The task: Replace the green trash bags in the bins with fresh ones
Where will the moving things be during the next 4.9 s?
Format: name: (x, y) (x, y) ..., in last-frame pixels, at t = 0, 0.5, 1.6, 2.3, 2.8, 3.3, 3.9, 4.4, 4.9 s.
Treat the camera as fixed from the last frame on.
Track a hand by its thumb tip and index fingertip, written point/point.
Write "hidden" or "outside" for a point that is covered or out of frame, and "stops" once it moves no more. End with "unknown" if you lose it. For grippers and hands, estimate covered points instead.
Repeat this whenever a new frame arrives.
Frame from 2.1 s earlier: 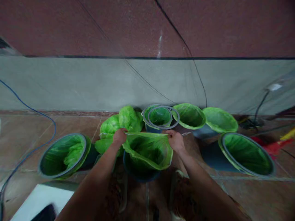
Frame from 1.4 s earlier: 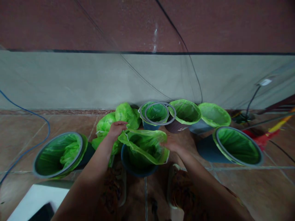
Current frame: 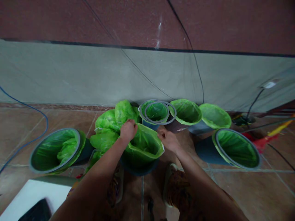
filled green drawstring trash bag: (143, 146) (143, 149) (138, 152) (135, 154) (139, 151) (142, 152) stops
left hand: (135, 126)/(135, 127) (139, 137)/(142, 135) (137, 130)/(138, 132) (147, 129)/(151, 120) (138, 128)/(142, 129) (147, 130)/(151, 132) (157, 151)/(157, 156) (147, 135)/(145, 141) (145, 138)/(150, 139)

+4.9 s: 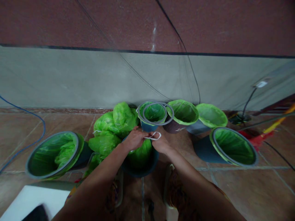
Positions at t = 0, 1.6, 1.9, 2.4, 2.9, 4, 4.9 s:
left hand: (144, 139)/(148, 140) (138, 131)/(139, 134) (144, 129)/(142, 135) (152, 142)/(150, 142) (149, 135)/(147, 136) (147, 134)/(148, 132) (140, 139)/(142, 140)

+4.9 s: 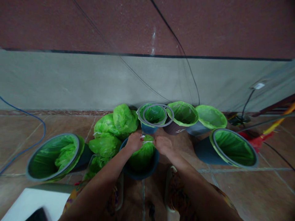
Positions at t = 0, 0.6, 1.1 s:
right hand: (155, 140)/(155, 143) (147, 141)/(146, 135) (145, 140)/(146, 145)

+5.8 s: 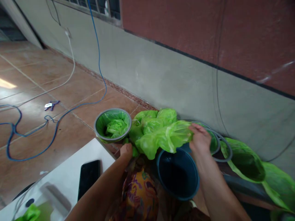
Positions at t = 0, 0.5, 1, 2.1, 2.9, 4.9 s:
fresh empty green trash bag: (162, 138) (192, 147) (248, 166) hidden outside hidden

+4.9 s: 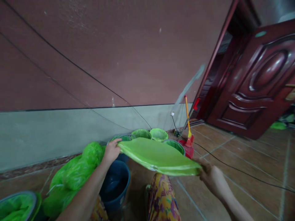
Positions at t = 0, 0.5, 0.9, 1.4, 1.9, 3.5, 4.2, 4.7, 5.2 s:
fresh empty green trash bag: (157, 157) (151, 152) (152, 146) (153, 150) (144, 157) (120, 200) (114, 170) (107, 179) (112, 169)
left hand: (119, 147)/(123, 138) (115, 151)/(120, 145) (112, 142)/(115, 135) (111, 136)/(113, 130) (106, 144)/(106, 139) (78, 201)/(80, 195) (57, 177)/(51, 161) (52, 179)/(50, 162) (49, 177)/(43, 175)
right hand: (202, 169)/(193, 162) (186, 169)/(179, 165) unknown

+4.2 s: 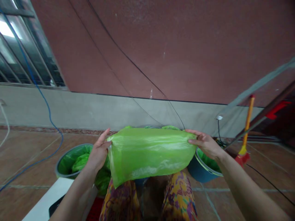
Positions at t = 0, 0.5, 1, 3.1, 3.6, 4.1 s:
fresh empty green trash bag: (150, 153) (145, 158) (150, 152) (143, 165) (145, 164) (146, 161)
left hand: (113, 142)/(110, 130) (112, 142)/(111, 130) (110, 140)/(107, 137) unknown
right hand: (188, 141)/(184, 131) (190, 151)/(183, 143) (193, 142)/(190, 142) (144, 161)/(145, 163) (152, 165)/(150, 164) (150, 158)/(151, 152)

